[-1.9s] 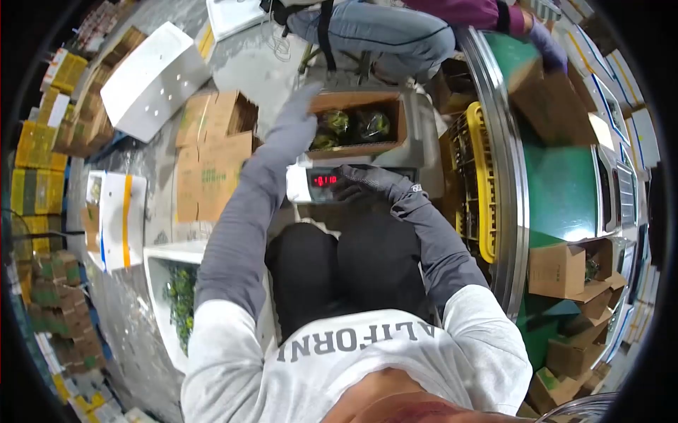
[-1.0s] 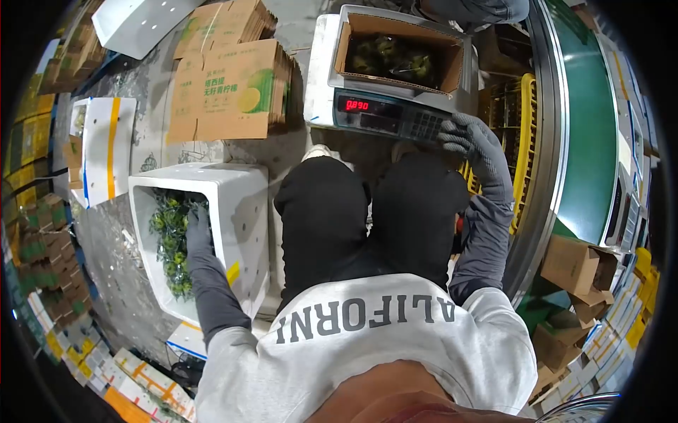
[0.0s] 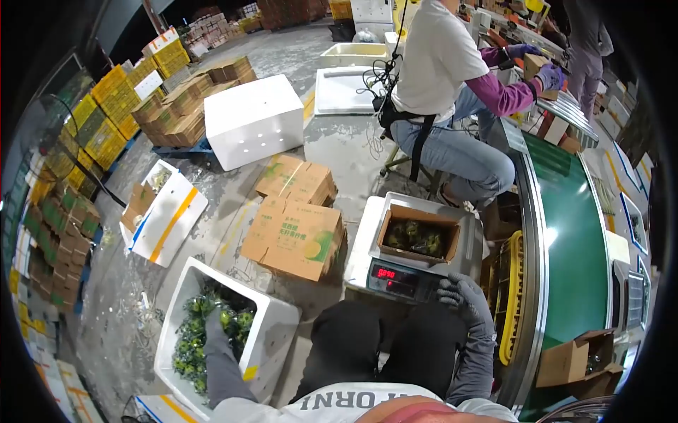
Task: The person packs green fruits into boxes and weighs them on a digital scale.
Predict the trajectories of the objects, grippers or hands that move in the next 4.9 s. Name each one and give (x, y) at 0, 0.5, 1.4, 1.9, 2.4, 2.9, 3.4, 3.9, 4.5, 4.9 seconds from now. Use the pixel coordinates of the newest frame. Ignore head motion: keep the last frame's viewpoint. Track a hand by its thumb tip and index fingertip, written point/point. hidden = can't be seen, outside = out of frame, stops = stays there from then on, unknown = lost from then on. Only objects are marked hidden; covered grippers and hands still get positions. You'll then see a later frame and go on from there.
brown cardboard box with green print: (418, 236) (418, 236) (418, 236) (418, 236) (417, 229) (421, 230) (513, 226) (554, 256) (593, 348) (594, 325)
brown cardboard box with green print: (292, 238) (292, 238) (292, 238) (292, 238) (292, 238) (292, 238) (292, 238) (292, 238) (292, 238) (270, 257)
plastic-wrapped green fruit: (222, 317) (199, 315) (404, 236) (404, 236) (404, 236) hidden hidden hidden hidden hidden
left hand: (215, 309)/(216, 306) (183, 304)/(191, 293) (341, 244)/(336, 231) (344, 251)/(339, 238) (375, 218)/(378, 211) (400, 224)/(397, 216) (471, 213)/(480, 223) (504, 241)/(510, 241) (576, 330)/(564, 304) (314, 309)/(297, 276)
right hand: (464, 282)/(453, 276) (471, 283)/(459, 277) (485, 297)/(474, 289) (447, 254)/(444, 248) (436, 233)/(434, 227) (434, 236)/(437, 233) (497, 281)/(477, 273) (494, 305)/(481, 295) (496, 352)/(483, 340) (474, 355)/(457, 344)

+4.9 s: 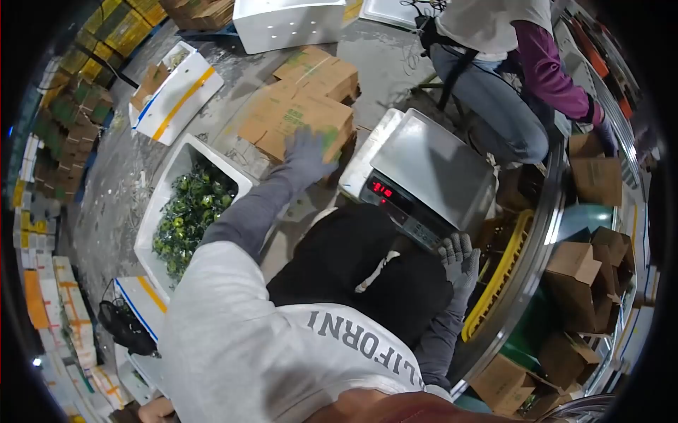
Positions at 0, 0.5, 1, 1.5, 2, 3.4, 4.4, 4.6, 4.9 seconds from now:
brown cardboard box with green print: (295, 124) (281, 112) (390, 110) (443, 193) (450, 188) (446, 174) (301, 134) (270, 145) (267, 154)
left hand: (334, 167)/(325, 132) (257, 145)/(261, 118) (305, 110)/(307, 95) (451, 153)/(433, 140) (435, 134)/(437, 115) (384, 151)/(377, 117) (230, 208)/(217, 193) (233, 197)/(218, 185) (231, 213)/(225, 198)
right hand: (478, 250)/(463, 234) (400, 147)/(389, 146) (364, 172)/(362, 133) (443, 176)/(442, 174) (465, 171)/(472, 171) (432, 167)/(468, 152) (272, 126)/(291, 113) (235, 138)/(260, 119) (231, 142)/(244, 132)

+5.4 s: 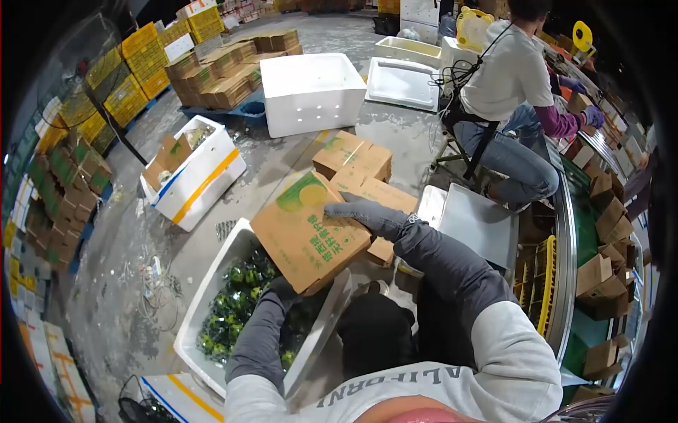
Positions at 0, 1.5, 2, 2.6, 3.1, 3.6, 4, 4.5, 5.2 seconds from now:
brown cardboard box with green print: (310, 233) (262, 306) (261, 280) hidden hidden hidden hidden (500, 222) (498, 231)
plastic-wrapped green fruit: hidden hidden hidden (284, 326) (358, 308) (457, 270) (529, 230) (487, 220) (483, 227)
left hand: (304, 289)/(294, 274) (243, 311)/(230, 306) (217, 285)/(212, 258) (298, 334)/(278, 320) (293, 320)/(275, 312) (291, 267)/(278, 257) (535, 235)/(531, 203) (492, 205)/(486, 190) (488, 214)/(469, 194)
right hand: (329, 207)/(324, 203) (267, 278)/(261, 289) (285, 247)/(267, 250) unknown

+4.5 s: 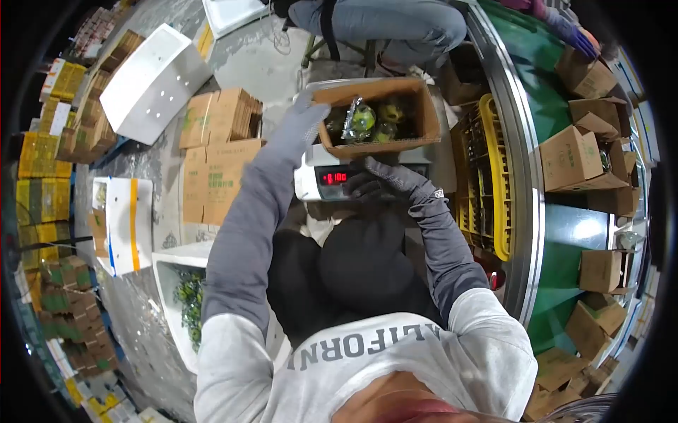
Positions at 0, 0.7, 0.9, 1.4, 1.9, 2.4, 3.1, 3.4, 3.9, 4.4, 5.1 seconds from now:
brown cardboard box with green print: (376, 116) (373, 134) (371, 131) (373, 129) (374, 109) (522, 179) (587, 230) stops
brown cardboard box with green print: (217, 182) (217, 182) (217, 182) (217, 182) (217, 182) (217, 182) (217, 182) (231, 185) (215, 189) (286, 134) (398, 119)
left hand: (331, 114)/(321, 92) (329, 130)/(304, 107) (335, 131)/(310, 107) (322, 127)/(318, 111) (336, 106)/(340, 106) (462, 176)/(481, 159) (468, 143)/(446, 119) (220, 186)/(199, 182) (191, 205)/(188, 202) (198, 135)/(229, 117) (361, 87)/(330, 57)
right hand: (372, 161)/(356, 168) (445, 139)/(429, 140) (369, 134)/(373, 130) (429, 117)/(425, 113) (405, 102)/(407, 108) (550, 246)/(554, 226) (513, 236)/(543, 219) (358, 187)/(352, 179) (257, 201)/(259, 200) (293, 165)/(285, 143) (400, 115)/(410, 106)

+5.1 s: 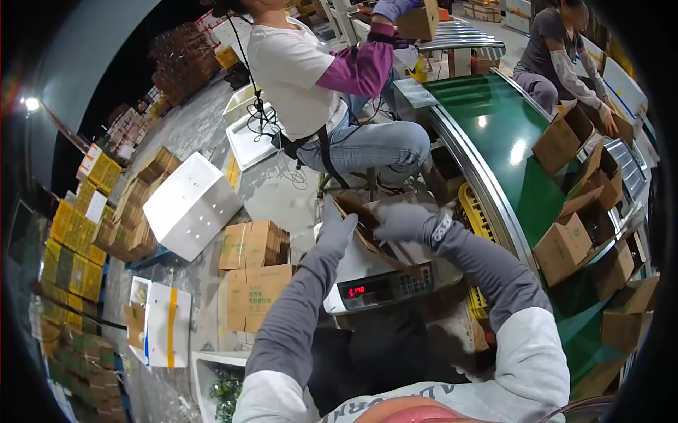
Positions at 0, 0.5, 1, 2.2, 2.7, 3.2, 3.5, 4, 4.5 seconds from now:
brown cardboard box with green print: (376, 235) (381, 235) (387, 237) (385, 228) (380, 237) (345, 256) (222, 327) (227, 342) (227, 346)
left hand: (353, 215)/(328, 196) (350, 224)/(346, 223) (364, 205)/(359, 194) (250, 369)/(239, 373) (259, 369)/(252, 364) (272, 371)/(264, 373) (268, 381)/(263, 377) (265, 406)/(249, 396) (276, 381)/(271, 377)
right hand: (379, 231)/(388, 221) (380, 205)/(384, 200) (373, 218)/(368, 204) (364, 241)/(378, 202) (364, 244)/(375, 205) (339, 250)/(351, 207) (232, 305)/(239, 282) (236, 320)/(240, 302) (238, 321)/(240, 313)

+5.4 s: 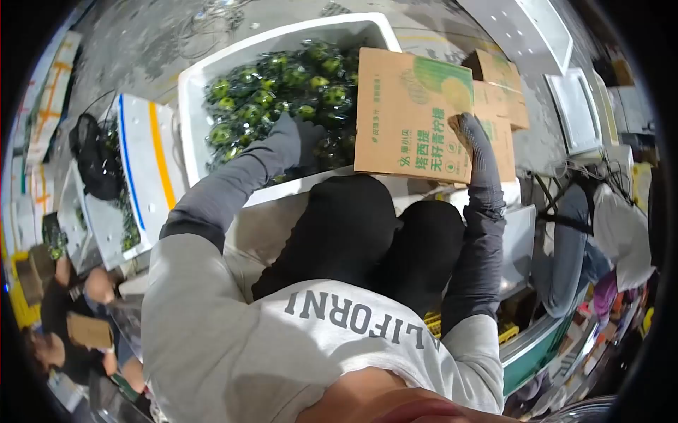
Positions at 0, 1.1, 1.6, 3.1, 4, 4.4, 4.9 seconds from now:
brown cardboard box with green print: (413, 115) (316, 98) (312, 105) (547, 248) (527, 274) (528, 273) (536, 280)
left hand: (308, 157)/(312, 135) (257, 81)/(265, 72) (258, 82)/(250, 78) (517, 224)/(534, 207) (533, 254)/(542, 231) (531, 258)/(542, 230) (536, 273)/(557, 239)
right hand: (468, 118)/(455, 107) (355, 78)/(341, 84) (346, 81)/(340, 79) (525, 280)/(528, 252) (516, 331)/(517, 316) (544, 305)/(549, 300) (549, 298)/(554, 295)

